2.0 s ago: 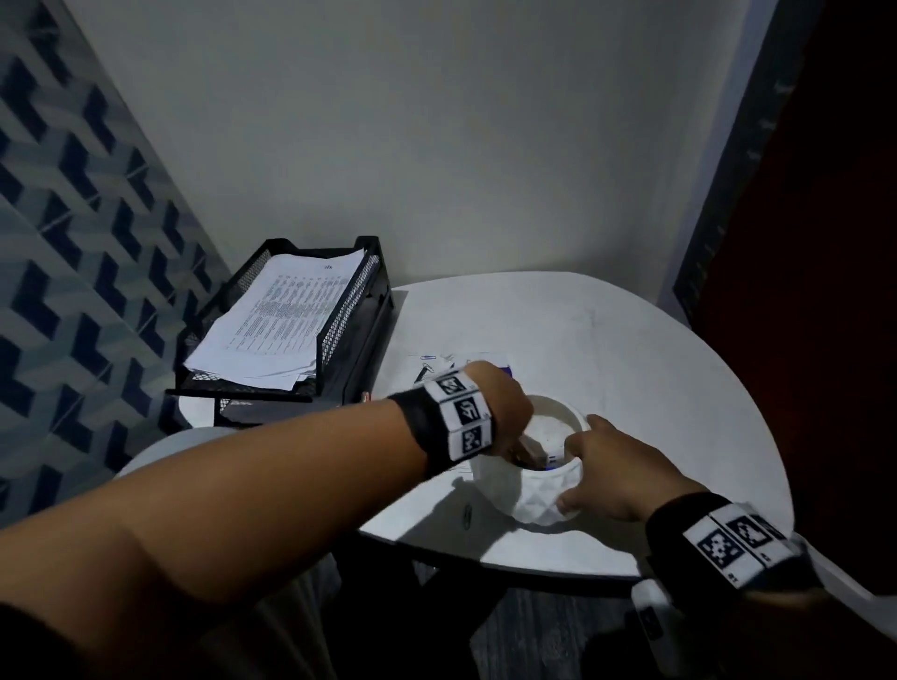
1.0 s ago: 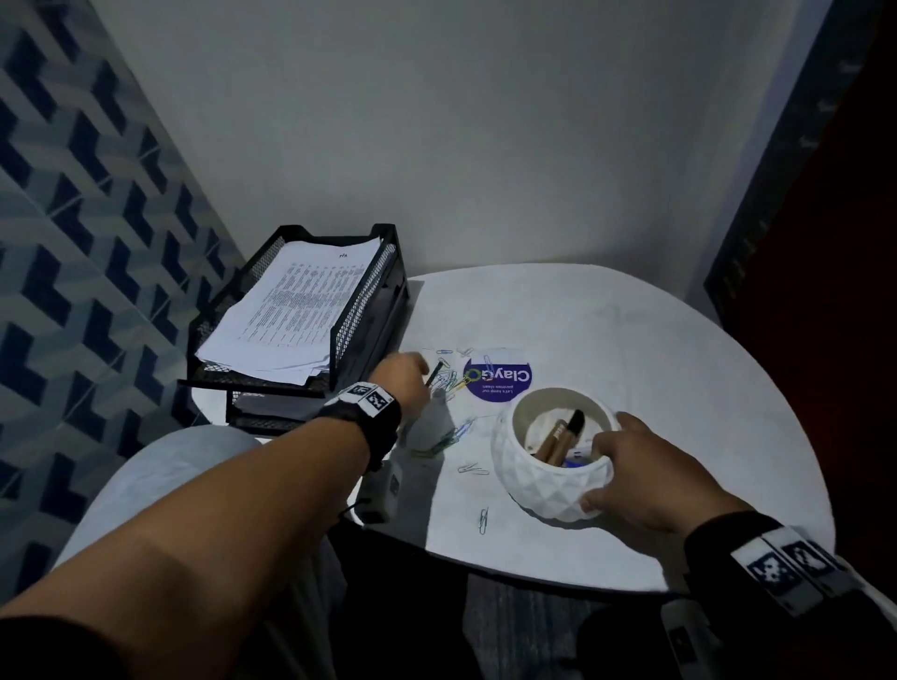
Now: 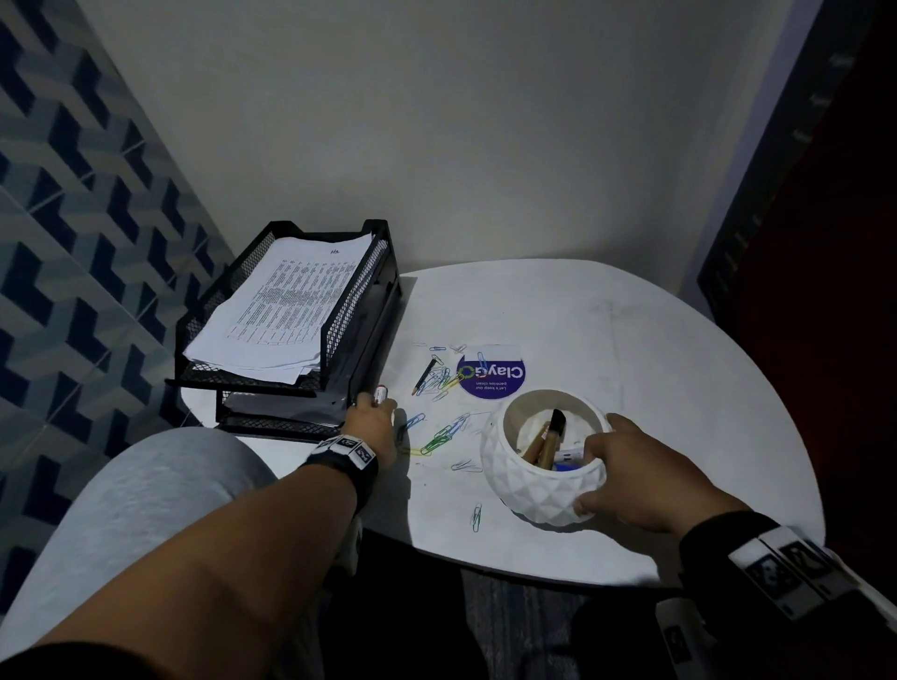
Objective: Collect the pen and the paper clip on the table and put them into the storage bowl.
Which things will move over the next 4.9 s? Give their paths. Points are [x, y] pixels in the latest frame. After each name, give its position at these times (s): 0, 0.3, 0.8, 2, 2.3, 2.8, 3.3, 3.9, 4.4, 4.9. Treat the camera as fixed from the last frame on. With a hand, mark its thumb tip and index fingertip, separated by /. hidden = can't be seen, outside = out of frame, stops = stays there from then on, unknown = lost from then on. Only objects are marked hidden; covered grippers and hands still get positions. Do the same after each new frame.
white faceted bowl: [545, 458] [543, 456] [544, 456] [548, 456] [545, 455] [543, 451] [541, 452] [574, 451] [578, 455] [567, 457]
bunch of red, blue and yellow markers: [380, 397] [410, 409] [414, 414] [576, 432] stops
short black pencil: [423, 376] [423, 376] [423, 376] hidden hidden hidden [418, 381] [528, 385] hidden hidden
left hand: [387, 438]/[389, 406] [386, 436]/[387, 406] [388, 427]/[378, 433] [474, 356]/[502, 356] [417, 369]/[431, 356] [408, 387]/[407, 387] [411, 390]/[405, 383] [517, 390]/[542, 381] [434, 456]/[422, 401] [442, 442]/[450, 443]
right hand: [572, 517]/[588, 483] [569, 515]/[583, 479] [572, 512]/[582, 474] [579, 513]/[589, 473] [567, 510]/[581, 472] [563, 507]/[581, 473] [562, 505]/[575, 466] [598, 509]/[606, 468] [602, 514]/[613, 474] [592, 516]/[606, 479]

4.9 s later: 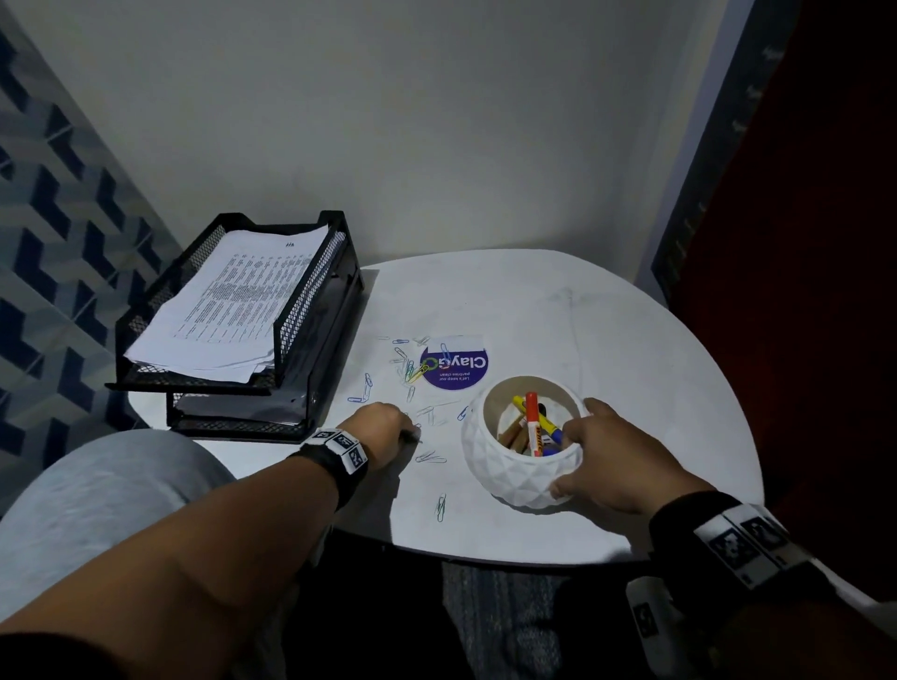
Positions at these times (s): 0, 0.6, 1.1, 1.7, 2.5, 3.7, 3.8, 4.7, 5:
white faceted bowl: [526, 443] [522, 439] [569, 448] [561, 445] [537, 442] [528, 443] stops
bunch of green and blue paper clips: [413, 428] [498, 370] hidden hidden hidden hidden hidden hidden hidden
pale paper clips: [429, 458] hidden hidden [446, 452] [474, 368] hidden hidden hidden hidden
dark green paper clip: [440, 508] [440, 508] [440, 508] [440, 508] hidden [420, 523] [390, 507] stops
left hand: [406, 434]/[414, 435] [487, 374]/[496, 375] [450, 389]/[470, 374] [438, 467]/[443, 452] [473, 378]/[478, 374] [435, 504]/[420, 479] [421, 494]/[411, 478] [378, 458]/[375, 443] [377, 481]/[403, 464]
right hand: [549, 498]/[562, 462] [548, 492]/[556, 450] [589, 504]/[603, 468] [584, 502]/[598, 466] [556, 499]/[572, 460] [553, 501]/[566, 461] stops

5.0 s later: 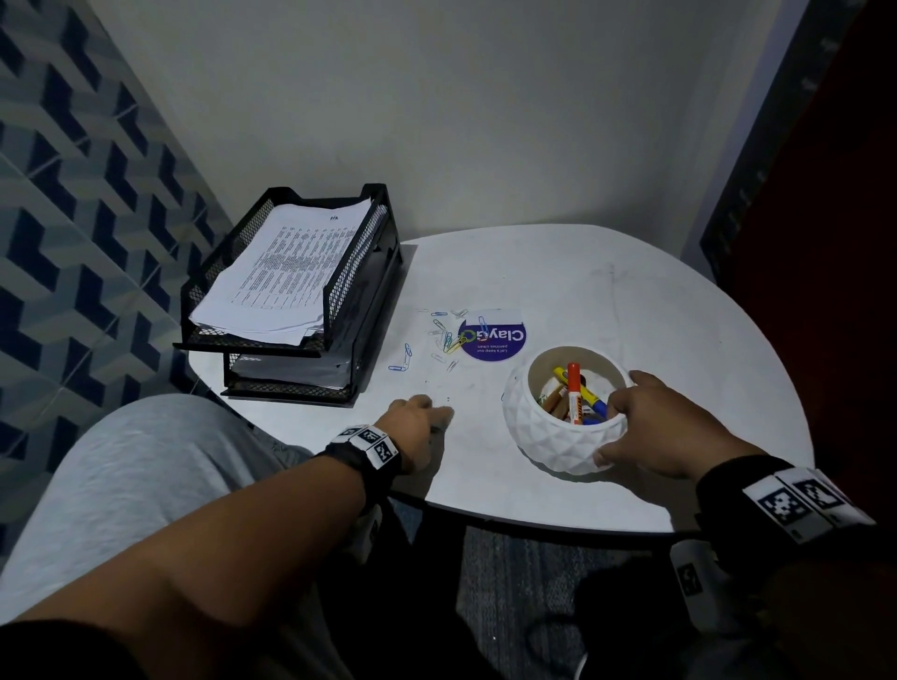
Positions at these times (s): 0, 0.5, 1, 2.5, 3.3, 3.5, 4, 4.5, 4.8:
dark green paper clip: [451, 436] [451, 436] [451, 436] [451, 436] [451, 436] [451, 436] [455, 416] [440, 399] [472, 338]
left hand: [418, 442]/[442, 429] [421, 418]/[423, 427] [509, 342]/[513, 342] [434, 420]/[440, 426] [527, 354]/[552, 352] [454, 381]/[473, 375] [437, 433]/[443, 434] [440, 429]/[437, 421] [458, 352]/[457, 357]

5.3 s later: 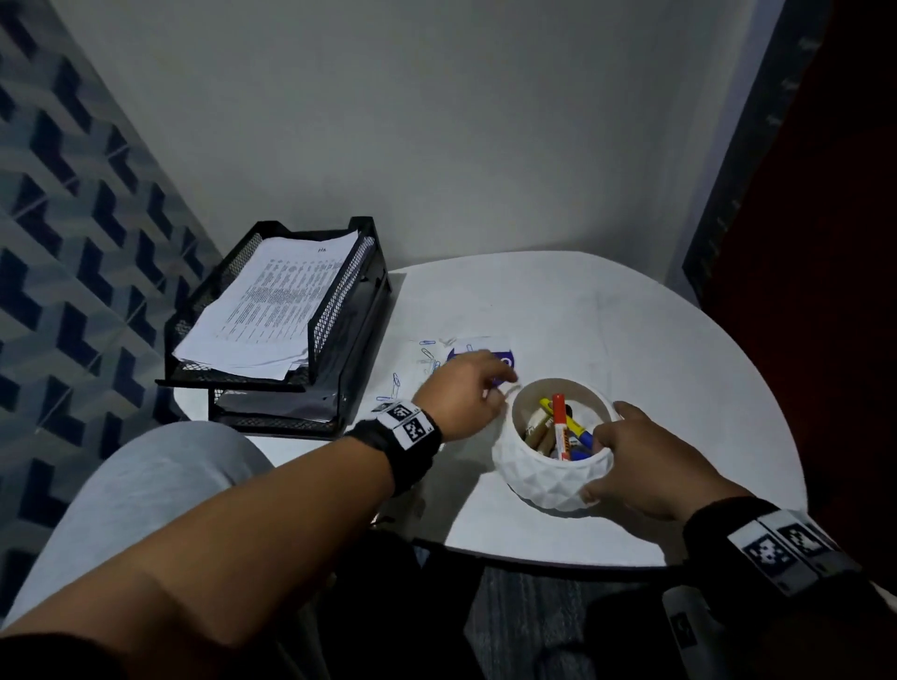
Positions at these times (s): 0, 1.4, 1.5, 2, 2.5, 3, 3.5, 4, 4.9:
white faceted bowl: [555, 444] [547, 438] [548, 439] [556, 449] [546, 432] [541, 426] [537, 431] [534, 439] [540, 438]
bunch of yellow and pastel paper clips: [432, 359] [434, 368] [469, 358] [551, 408] hidden hidden hidden hidden hidden
small bunch of mixed paper clips: [430, 345] [430, 345] [430, 345] [430, 345] [430, 345] [450, 346] [429, 384] [476, 371] hidden
left hand: [492, 392]/[512, 381] [435, 383]/[439, 383] [470, 367]/[473, 365] [529, 404]/[571, 411] [441, 357]/[435, 341] [455, 351]/[451, 336] [424, 392]/[428, 395] [475, 372]/[477, 375] [465, 366]/[479, 360]
right hand: [577, 503]/[595, 469] [573, 495]/[585, 462] [574, 495]/[584, 460] [584, 500]/[594, 461] [564, 487]/[581, 453] [560, 476]/[573, 452] [553, 487]/[572, 453] [563, 493]/[576, 461] [562, 495]/[578, 460]

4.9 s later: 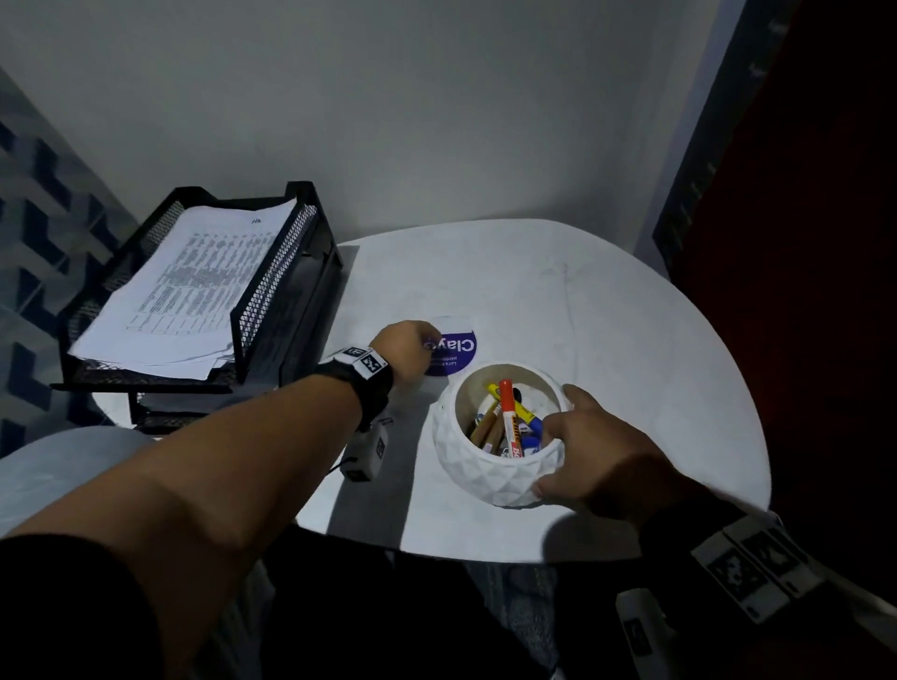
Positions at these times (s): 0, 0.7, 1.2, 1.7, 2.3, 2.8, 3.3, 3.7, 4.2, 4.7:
white faceted bowl: [500, 435] [502, 443] [507, 452] [500, 438] [511, 441] [509, 439] [510, 442] [507, 438] stops
blue paper clips: hidden [383, 419] [391, 416] [406, 371] hidden hidden hidden hidden hidden hidden
left hand: [421, 352]/[438, 344] [392, 436]/[393, 412] [391, 435]/[391, 437] [409, 379]/[411, 378] [390, 376]/[403, 360] [407, 446]/[402, 443] [358, 456]/[360, 460] [369, 423]/[367, 433] [454, 372]/[480, 372] [366, 463]/[357, 462]
right hand: [523, 498]/[541, 456] [525, 504]/[541, 464] [531, 516]/[543, 468] [526, 496]/[537, 455] [537, 505]/[554, 464] [540, 499]/[553, 461] [538, 502]/[546, 456] [530, 501]/[543, 455] stops

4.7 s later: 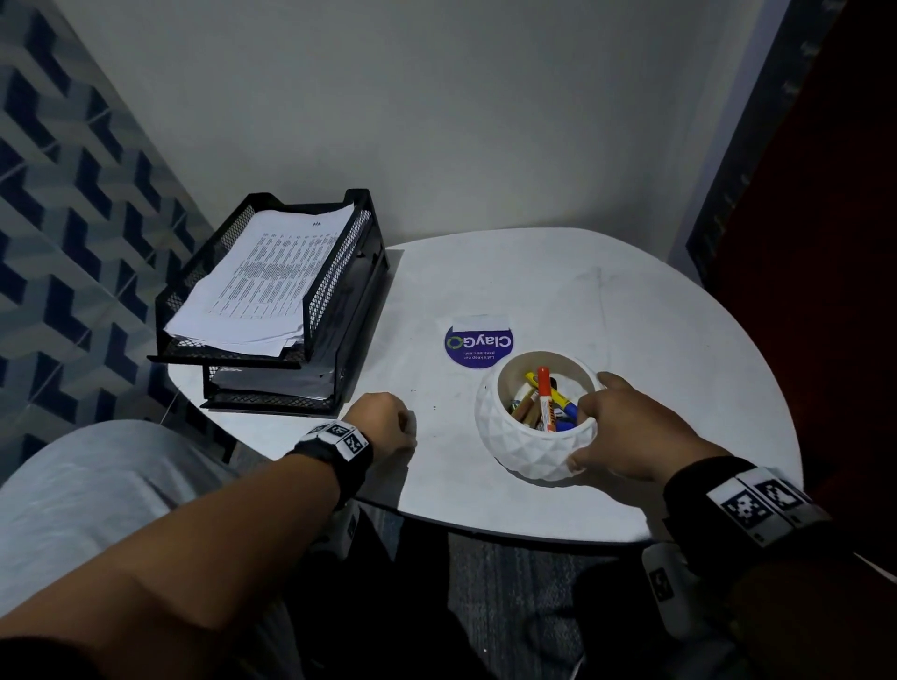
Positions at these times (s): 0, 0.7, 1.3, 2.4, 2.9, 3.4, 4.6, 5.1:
white faceted bowl: [540, 416] [542, 417] [537, 415] hidden hidden [415, 279] stops
dark blue paper clip: hidden hidden hidden [489, 397] [489, 397] [489, 397] [499, 395] [485, 367]
left hand: [411, 442]/[403, 441] [410, 429]/[404, 431] [482, 364]/[487, 361] unknown

